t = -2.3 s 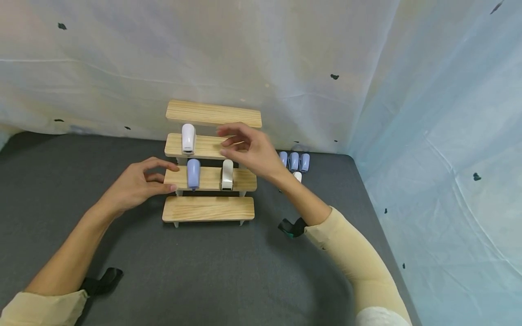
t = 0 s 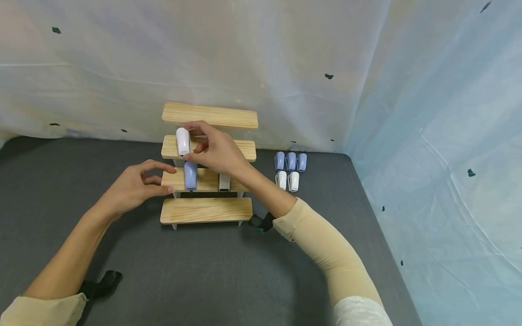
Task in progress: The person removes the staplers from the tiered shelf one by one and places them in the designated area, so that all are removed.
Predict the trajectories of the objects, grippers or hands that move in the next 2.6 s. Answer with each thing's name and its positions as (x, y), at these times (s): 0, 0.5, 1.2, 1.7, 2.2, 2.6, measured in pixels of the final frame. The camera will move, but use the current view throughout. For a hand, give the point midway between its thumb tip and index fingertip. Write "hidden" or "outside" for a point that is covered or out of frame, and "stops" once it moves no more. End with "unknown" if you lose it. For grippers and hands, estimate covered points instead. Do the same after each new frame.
white mini stapler: (183, 141) (183, 142) (189, 147) (201, 151) (220, 153) (233, 154)
right hand: (180, 140) (177, 141) (183, 147) (195, 152) (215, 154) (228, 154)

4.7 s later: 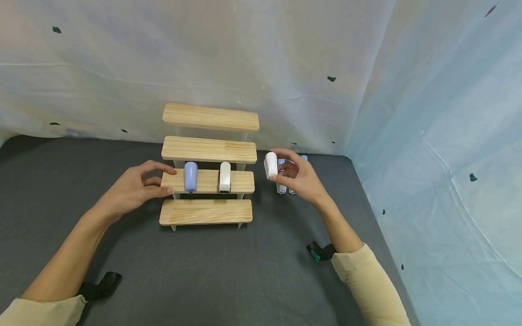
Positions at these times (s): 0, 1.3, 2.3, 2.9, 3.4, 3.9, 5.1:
white mini stapler: (271, 166) (291, 176) (300, 179) (307, 180) (306, 181) stops
right hand: (268, 165) (287, 175) (298, 178) (305, 180) stops

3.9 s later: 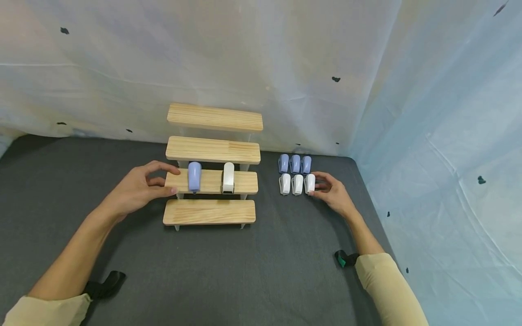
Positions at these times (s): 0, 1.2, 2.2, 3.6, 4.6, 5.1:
right hand: (308, 183) (309, 183) (312, 177) (292, 178) (269, 179) (256, 179)

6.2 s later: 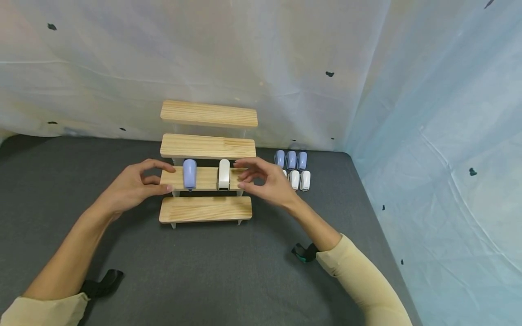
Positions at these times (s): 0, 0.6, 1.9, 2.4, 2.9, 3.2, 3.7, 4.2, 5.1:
cream mini stapler: (223, 174) (223, 174) (224, 174) (229, 176) (234, 180) (240, 180) (248, 181) (257, 184) (271, 190)
right hand: (234, 175) (227, 176) (219, 176) (224, 176) (230, 180) (235, 181) (244, 182) (253, 183) (268, 189)

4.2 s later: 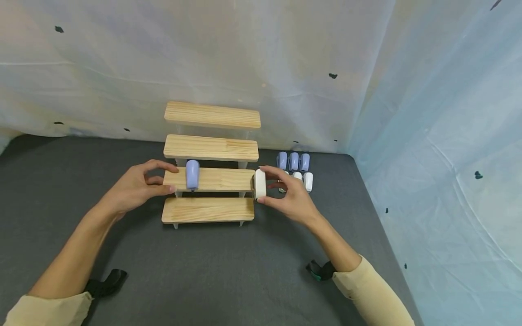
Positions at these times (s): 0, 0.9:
cream mini stapler: (259, 185) (274, 191)
right hand: (255, 184) (270, 190)

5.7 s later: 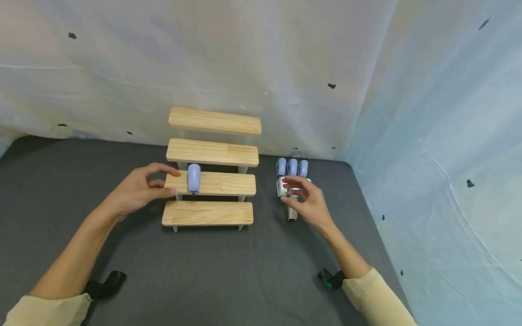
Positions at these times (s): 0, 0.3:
right hand: (281, 189) (271, 187)

